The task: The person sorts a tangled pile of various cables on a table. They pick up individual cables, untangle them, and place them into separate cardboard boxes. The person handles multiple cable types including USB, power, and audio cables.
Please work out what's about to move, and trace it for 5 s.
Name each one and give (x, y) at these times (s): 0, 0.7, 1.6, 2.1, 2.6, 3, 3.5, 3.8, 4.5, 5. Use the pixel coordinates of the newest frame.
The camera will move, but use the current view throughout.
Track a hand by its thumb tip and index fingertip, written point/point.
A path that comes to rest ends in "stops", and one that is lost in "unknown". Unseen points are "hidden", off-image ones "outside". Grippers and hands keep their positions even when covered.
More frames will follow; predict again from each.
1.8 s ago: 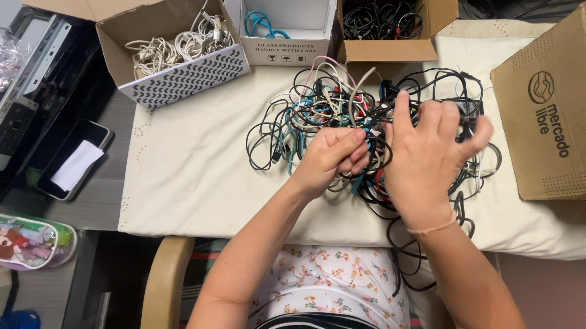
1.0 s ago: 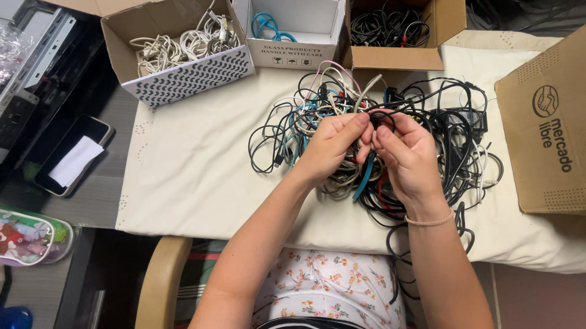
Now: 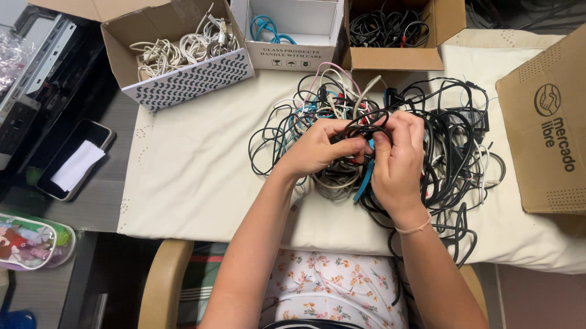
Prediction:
black cable: (363, 135) (369, 133) (366, 134) (349, 118) (366, 120) outside (375, 24) (371, 20) (368, 33) (371, 20)
black cable: (263, 149) (263, 149) (263, 149) (263, 149) (263, 149) (263, 149) (263, 149) (263, 149) (263, 149) (287, 120)
left hand: (370, 141)/(362, 155) (364, 122)/(362, 124) (356, 137)/(345, 138) (333, 108)/(335, 122) (366, 120)/(365, 121) (355, 95)/(353, 86) (384, 118)/(385, 119) (383, 119)/(385, 119) (364, 125)/(364, 124) (313, 149)/(310, 128)
right hand: (382, 131)/(377, 124) (358, 146)/(387, 115) (479, 130)/(484, 131) (373, 164)/(374, 168) (377, 131)/(376, 132) outside/(439, 9) (384, 23)/(388, 30) (380, 18)/(385, 30) (369, 31)/(393, 36) (371, 78)/(373, 79)

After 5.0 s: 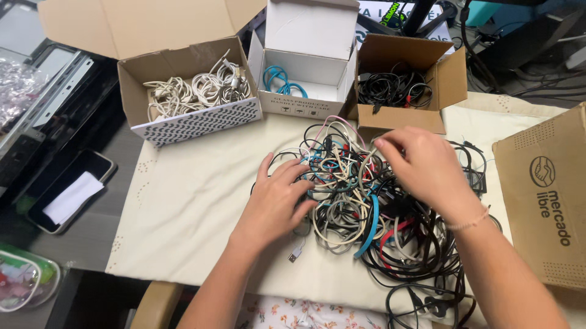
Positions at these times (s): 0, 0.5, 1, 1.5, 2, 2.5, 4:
black cable: (292, 170) (322, 142) (398, 110) (384, 136) (343, 207) (324, 167) (329, 178)
left hand: (317, 205)/(315, 184) (300, 184)/(304, 173) (312, 197)/(276, 171) (269, 167)/(269, 189) (346, 234)/(343, 248) (332, 178)/(320, 136) (322, 174)/(333, 175)
right hand: (378, 143)/(379, 141) (399, 151)/(379, 164) (477, 137)/(456, 158) outside/(579, 151) (383, 221)/(375, 184) (345, 213)/(342, 218) (349, 225)/(346, 219)

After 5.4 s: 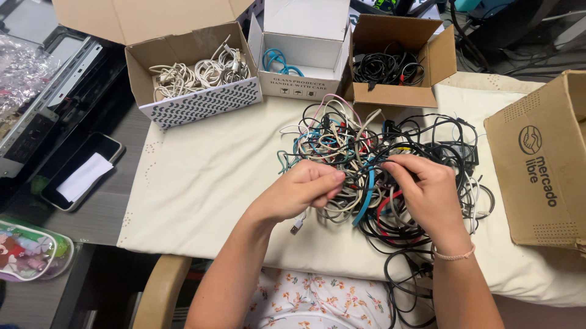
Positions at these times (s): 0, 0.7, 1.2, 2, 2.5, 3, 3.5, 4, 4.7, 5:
black cable: (359, 171) (282, 143) (358, 191) (301, 133) (375, 160) (341, 136) (348, 120) (369, 171) (373, 171) (378, 176)
left hand: (343, 176)/(332, 200) (259, 121)/(272, 104) (356, 193)/(359, 212) (311, 139)/(311, 138) (363, 158)/(366, 178) (318, 121)/(323, 149) (355, 127)/(363, 117) (361, 155)/(353, 192) (371, 159)/(361, 181) (381, 180)/(363, 196)
right hand: (392, 162)/(385, 163) (350, 215)/(358, 220) (380, 185)/(385, 182) (359, 166)/(362, 164) (371, 171)/(387, 166) (382, 133)/(371, 162) (334, 204)/(337, 212) (385, 159)/(384, 166) (398, 192)/(389, 187) (401, 164)/(394, 165)

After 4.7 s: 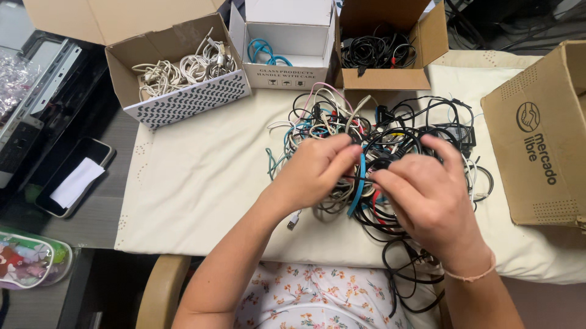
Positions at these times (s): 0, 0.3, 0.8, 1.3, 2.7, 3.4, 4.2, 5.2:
black cable: (359, 160) (365, 165) (364, 159) (362, 164) (333, 168) (348, 165) (402, 52) hidden
left hand: (356, 148)/(348, 170) (367, 169)/(350, 186) (356, 149)/(361, 177) (358, 157)/(362, 179) (348, 159)/(337, 156) (346, 142)/(347, 151) (321, 118)/(324, 124) (287, 152)/(284, 129)
right hand: (385, 180)/(375, 176) (388, 151)/(381, 152) (370, 169)/(365, 150) (362, 165)/(358, 156) (384, 189)/(390, 157) (354, 182)/(358, 183) (420, 45)/(417, 56) (383, 147)/(369, 126)

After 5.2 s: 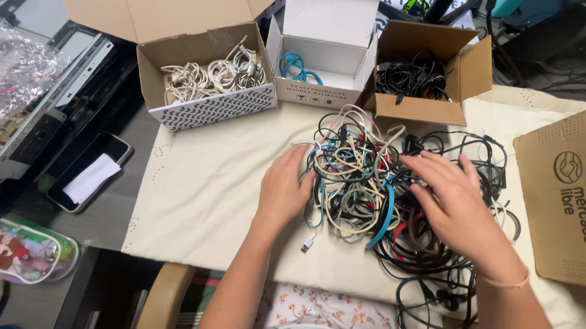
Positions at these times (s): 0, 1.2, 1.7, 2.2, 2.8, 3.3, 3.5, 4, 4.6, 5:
teal green USB cable: (316, 201) (292, 206) (214, 211) (221, 240) (278, 206) (281, 279) (251, 321) (240, 327) outside outside
left hand: (310, 173)/(309, 149) (312, 226)/(307, 213) (202, 164)/(209, 158) (200, 166)/(214, 157) (272, 184)/(245, 160) (333, 255)/(312, 271) (310, 246)/(293, 277) (212, 204)/(224, 147) (335, 274)/(376, 291) (355, 243)/(384, 287)
right hand: (417, 186)/(403, 161) (311, 258)/(311, 243) (309, 258)/(310, 241) (300, 237)/(317, 192) (363, 203)/(358, 199) (345, 204)/(347, 200) (323, 236)/(304, 224) (296, 273)/(307, 290) (435, 311)/(435, 308) (402, 215)/(382, 231)

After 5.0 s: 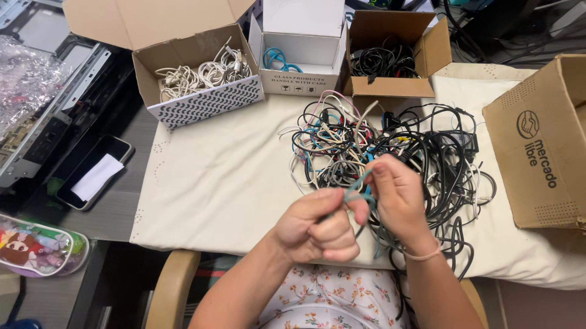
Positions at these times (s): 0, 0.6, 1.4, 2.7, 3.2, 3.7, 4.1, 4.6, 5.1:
teal green USB cable: (359, 194) (330, 179) (340, 198) (374, 217) (358, 202) (348, 164) (348, 168) (353, 177) (301, 142)
left hand: (338, 185)/(362, 212) (341, 172)/(349, 179) (301, 160)/(295, 193) (353, 222)/(343, 238) (365, 204)/(361, 216) (357, 170)/(361, 166) (364, 180)/(358, 184) (369, 194)/(343, 199) (265, 134)/(277, 150)
right hand: (378, 162)/(363, 182) (352, 235)/(352, 235) (341, 226)/(335, 197) (435, 216)/(413, 217) (398, 213)/(456, 212) (379, 210)/(372, 181) (376, 189)/(380, 182) (394, 167)/(397, 161) (462, 193)/(448, 185)

